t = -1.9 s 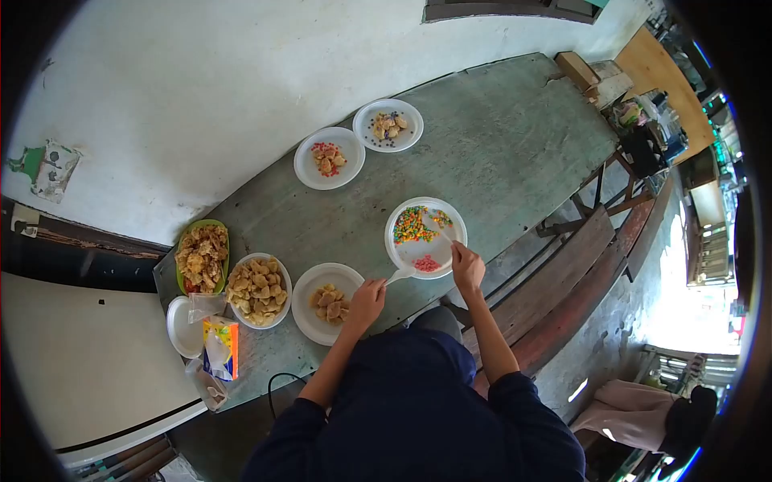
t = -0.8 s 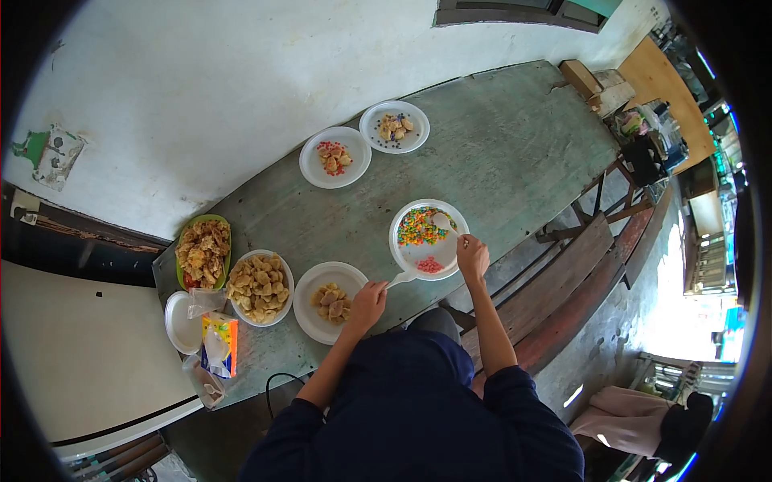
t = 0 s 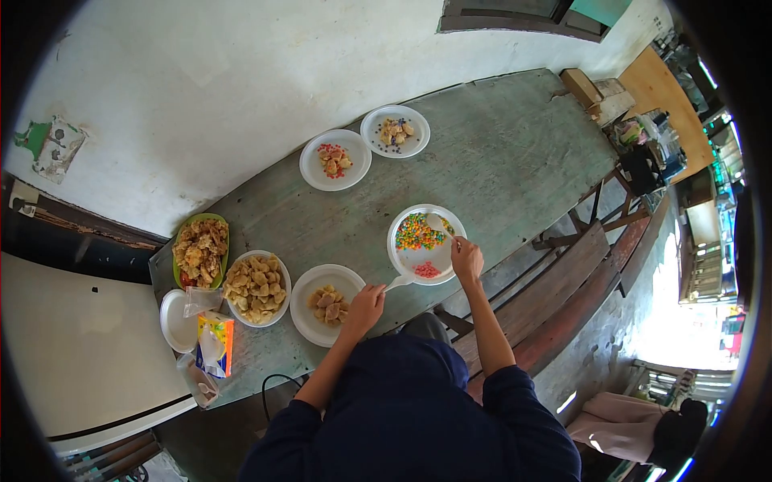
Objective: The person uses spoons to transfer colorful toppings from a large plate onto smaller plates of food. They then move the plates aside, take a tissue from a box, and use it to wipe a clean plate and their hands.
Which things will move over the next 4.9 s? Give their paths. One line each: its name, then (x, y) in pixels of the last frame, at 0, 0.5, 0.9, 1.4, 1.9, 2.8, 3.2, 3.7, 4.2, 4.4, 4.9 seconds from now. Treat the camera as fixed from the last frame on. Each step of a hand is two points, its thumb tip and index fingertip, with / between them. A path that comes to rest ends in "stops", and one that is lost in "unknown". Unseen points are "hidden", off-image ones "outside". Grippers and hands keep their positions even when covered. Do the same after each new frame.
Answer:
white plastic spoon: (443, 229) (437, 234) (443, 231) (436, 233) (434, 235) (453, 248) (450, 256) (431, 237) (444, 232) (440, 229) (439, 235)
right hand: (455, 240)/(455, 239) (452, 243)/(453, 241) (461, 244)/(462, 242) (450, 241)/(451, 242) (450, 242)/(449, 244) (471, 256)/(471, 256) (472, 265)/(473, 262) (451, 245)/(453, 244) (461, 241)/(461, 242) (457, 237)/(455, 239) (452, 244)/(454, 243)

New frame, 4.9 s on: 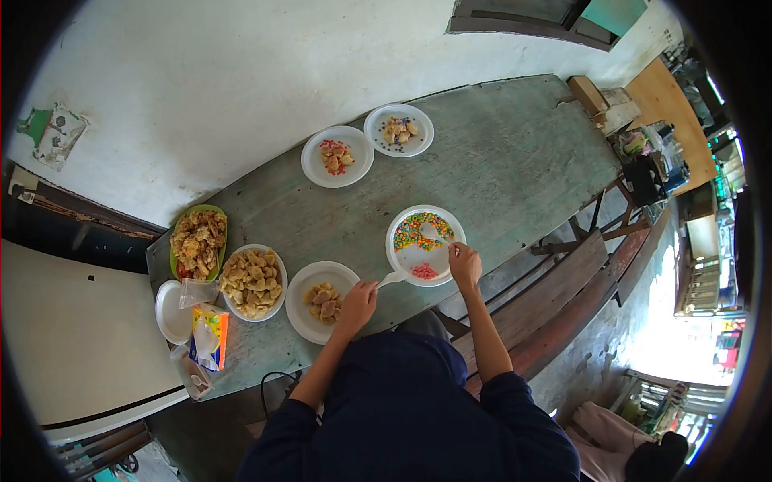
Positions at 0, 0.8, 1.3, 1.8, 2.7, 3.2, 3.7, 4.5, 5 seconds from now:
white plastic spoon: (438, 237) (434, 233) (434, 231) (426, 236) (439, 271) (440, 232) (437, 231) (459, 250) (438, 237)
right hand: (451, 246)/(453, 246) (448, 241)/(450, 239) (449, 240)/(451, 240) (439, 244)/(441, 243) (462, 272)/(463, 271) (456, 239)/(458, 239) (453, 239)/(453, 240) (479, 260)/(480, 260) (450, 248)/(450, 245)

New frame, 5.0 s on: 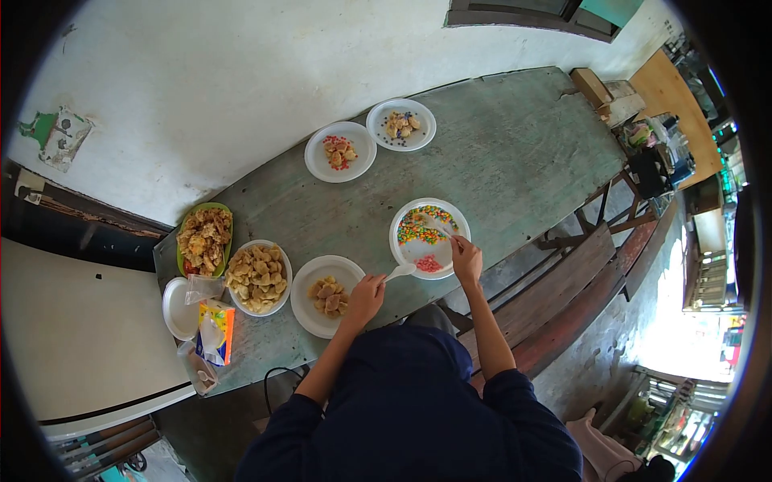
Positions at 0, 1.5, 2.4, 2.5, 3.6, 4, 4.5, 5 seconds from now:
white plastic spoon: (442, 229) (447, 249) (447, 256) (447, 256) (447, 250) (448, 237) (435, 228) (448, 227)
right hand: (453, 239)/(454, 237) (473, 254)/(473, 251) (472, 256)/(472, 254) (472, 256)/(472, 254) (471, 255)/(472, 252) (472, 247)/(472, 244) (455, 238)/(457, 236) (464, 240)/(464, 238)

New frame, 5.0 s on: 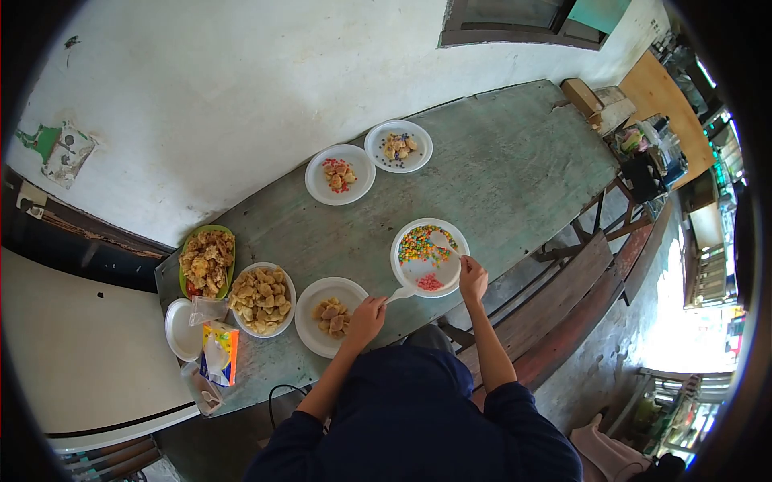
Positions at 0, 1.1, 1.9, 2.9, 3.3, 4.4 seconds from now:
white plastic spoon: (398, 294) (399, 284) (409, 289) (422, 284) (409, 255) (394, 255)
white plastic spoon: (448, 246) (429, 250) (449, 249) (450, 255) (448, 265) (442, 246)
left hand: (385, 306)/(386, 298) (384, 297)/(385, 290) (395, 302)/(397, 294) (408, 295)/(410, 289) (399, 269)/(400, 262) (383, 274)/(385, 264)

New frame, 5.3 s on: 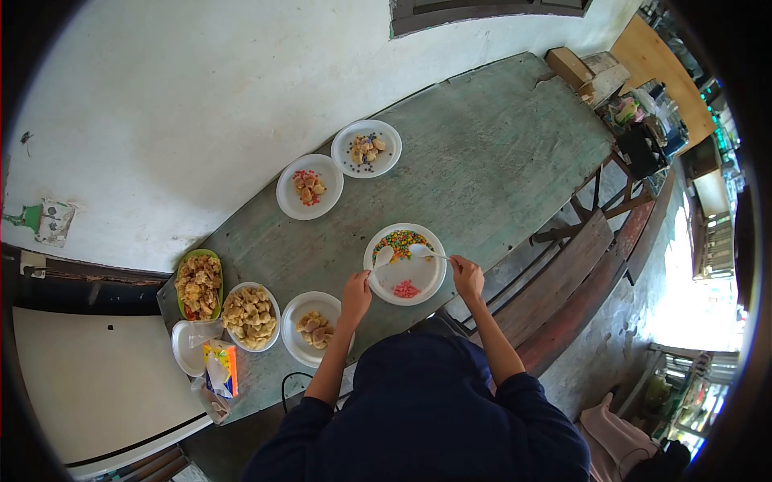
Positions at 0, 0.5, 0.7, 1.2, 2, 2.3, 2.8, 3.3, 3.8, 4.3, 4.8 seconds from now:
white plastic spoon: (379, 263) (372, 263) (366, 260) (363, 259) (362, 261) (360, 260) (365, 262) (369, 264) stops
white plastic spoon: (431, 254) (422, 251) (407, 253) (412, 253) (416, 248) (404, 256) (400, 252) (413, 255) (408, 256) (428, 254) (424, 260)
left hand: (366, 280)/(369, 271) (360, 279)/(362, 270) (356, 279)/(357, 269) (351, 278)/(352, 269) (352, 279)/(352, 270) (351, 278)/(351, 269) (353, 279)/(354, 270) (356, 281)/(357, 272) stops
right hand: (451, 260)/(453, 258) (438, 261)/(440, 260) (425, 263)/(426, 263) (429, 261)/(431, 259) (432, 261)/(432, 262) (421, 268)/(421, 267) (419, 265)/(421, 262) (430, 265)/(431, 265) (425, 270)/(424, 270) (442, 270)/(442, 270) (445, 273)/(445, 270)

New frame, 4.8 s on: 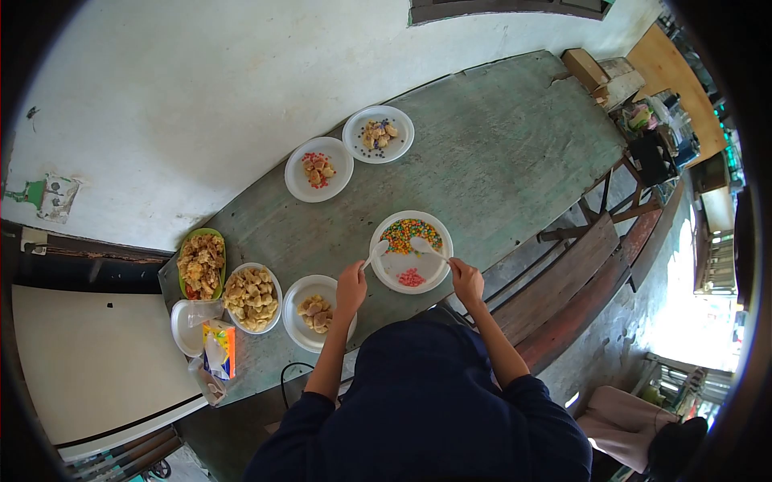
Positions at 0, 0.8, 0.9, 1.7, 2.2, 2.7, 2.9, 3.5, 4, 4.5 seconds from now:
white plastic spoon: (375, 254) (367, 263) (365, 266) (367, 292) (357, 306) (349, 303) (322, 307) (303, 342) (291, 338) (286, 334)
white plastic spoon: (431, 249) (414, 257) (424, 249) (447, 259) (434, 266) (434, 276) (428, 273) (331, 307) (319, 308) (319, 308)
left hand: (362, 271)/(363, 262) (354, 281)/(354, 271) (352, 284)/(352, 274) (353, 308)/(355, 299) (345, 323)/(346, 313) (341, 325)/(339, 315) (321, 329)/(318, 320) (300, 361)/(299, 354) (286, 355)/(287, 348) (278, 349)/(280, 343)
right hand: (451, 263)/(452, 261) (434, 259)/(434, 255) (442, 257)/(443, 254) (471, 260)/(471, 257) (457, 272)/(458, 268) (452, 275)/(453, 274) (447, 270)/(449, 269) (352, 303)/(355, 300) (341, 308)/(343, 305) (334, 314)/(337, 309)

